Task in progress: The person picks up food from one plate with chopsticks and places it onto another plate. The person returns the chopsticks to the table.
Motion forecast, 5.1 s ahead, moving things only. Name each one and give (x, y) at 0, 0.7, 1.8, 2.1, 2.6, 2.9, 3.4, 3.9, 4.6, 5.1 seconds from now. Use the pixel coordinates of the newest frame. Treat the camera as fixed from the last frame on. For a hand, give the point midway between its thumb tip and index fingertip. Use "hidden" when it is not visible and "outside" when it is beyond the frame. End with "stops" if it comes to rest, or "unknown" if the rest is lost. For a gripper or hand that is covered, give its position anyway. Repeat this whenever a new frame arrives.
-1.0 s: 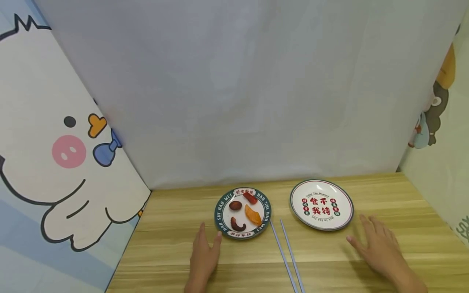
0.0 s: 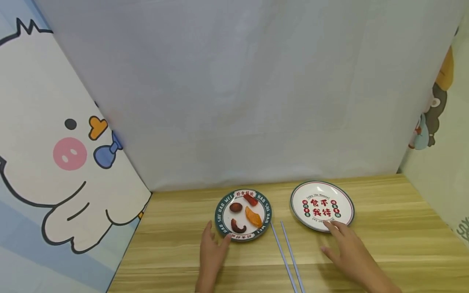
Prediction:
pair of light blue chopsticks: (289, 260) (289, 260) (289, 260) (289, 260) (289, 258) (288, 260) (287, 259) (284, 269) (271, 271) (270, 270)
right hand: (313, 229) (295, 239) (287, 241) (285, 241) (280, 236) (276, 236) (275, 240) (276, 247) (278, 249) (280, 248)

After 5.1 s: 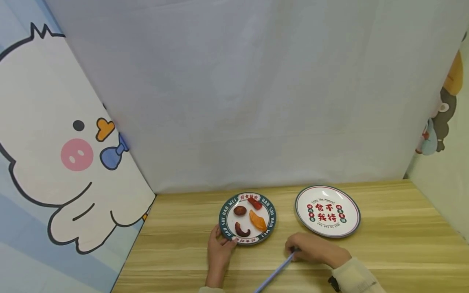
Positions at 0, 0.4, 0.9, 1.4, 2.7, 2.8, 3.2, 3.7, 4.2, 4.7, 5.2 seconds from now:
pair of light blue chopsticks: (274, 274) (267, 250) (294, 218) (304, 215) (320, 237) (319, 237) (319, 234) (316, 236) (308, 236) (290, 231) (280, 229)
right hand: (285, 252) (285, 248) (285, 233) (286, 230) (283, 225) (282, 226) (285, 223) (282, 226) (277, 224) (265, 219) (258, 218)

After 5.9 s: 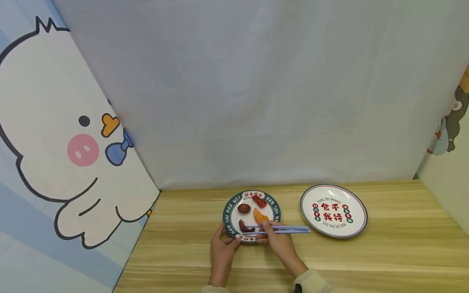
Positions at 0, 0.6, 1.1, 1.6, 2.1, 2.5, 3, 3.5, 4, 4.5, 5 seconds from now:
pair of light blue chopsticks: (278, 230) (279, 230) (284, 231) (287, 232) (292, 230) (297, 228) (301, 228) (311, 224) (324, 220) (338, 217) (354, 217)
dark brown curved food piece: (244, 229) (244, 228) (243, 227) (243, 227) (246, 223) (250, 220) (255, 217) (266, 209) (277, 203) (292, 197) (307, 194)
right hand: (257, 219) (257, 219) (261, 218) (264, 219) (267, 216) (272, 214) (276, 212) (288, 208) (299, 204) (314, 200) (328, 198)

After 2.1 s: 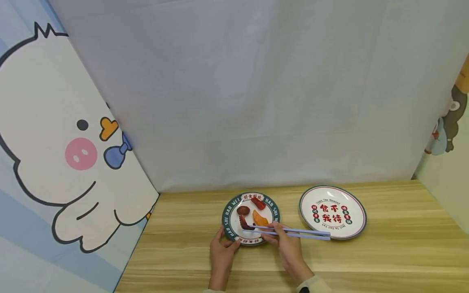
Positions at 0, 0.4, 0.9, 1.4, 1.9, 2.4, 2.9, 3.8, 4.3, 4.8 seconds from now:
pair of light blue chopsticks: (291, 232) (296, 230) (300, 230) (310, 225) (323, 222) (337, 219) (353, 218) (371, 218) (376, 218) (378, 217)
dark brown curved food piece: (245, 225) (249, 222) (254, 219) (265, 211) (276, 205) (291, 198) (306, 195) (325, 193) (329, 192) (332, 193)
right hand: (266, 218) (271, 216) (275, 214) (287, 210) (298, 206) (313, 201) (326, 199) (344, 198) (349, 197) (349, 197)

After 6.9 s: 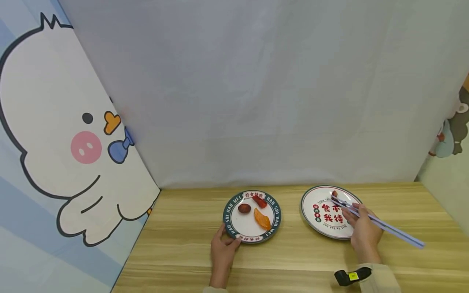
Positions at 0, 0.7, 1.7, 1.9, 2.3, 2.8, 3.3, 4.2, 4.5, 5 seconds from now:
pair of light blue chopsticks: (378, 222) (350, 225) (320, 235) (314, 237) (305, 243) (300, 245) (297, 244) stops
right hand: (348, 199) (322, 203) (292, 214) (287, 216) (279, 221) (278, 223) stops

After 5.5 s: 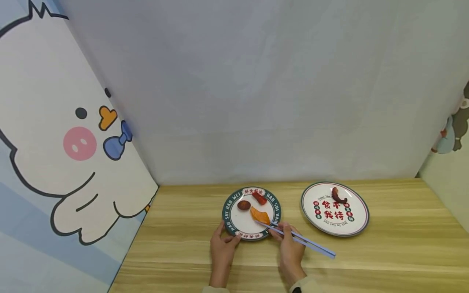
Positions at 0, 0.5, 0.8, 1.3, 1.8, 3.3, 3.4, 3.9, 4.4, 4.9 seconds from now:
pair of light blue chopsticks: (297, 238) (300, 237) (303, 236) (305, 235) (309, 234) (343, 231) (346, 231) (360, 231) (366, 231) (369, 230)
orange chicken wing food piece: (260, 216) (262, 214) (264, 214) (265, 212) (269, 209) (299, 201) (302, 201) (317, 198) (325, 197) (329, 197)
right hand: (276, 217) (279, 217) (281, 216) (283, 214) (288, 213) (320, 209) (323, 208) (336, 207) (343, 207) (346, 206)

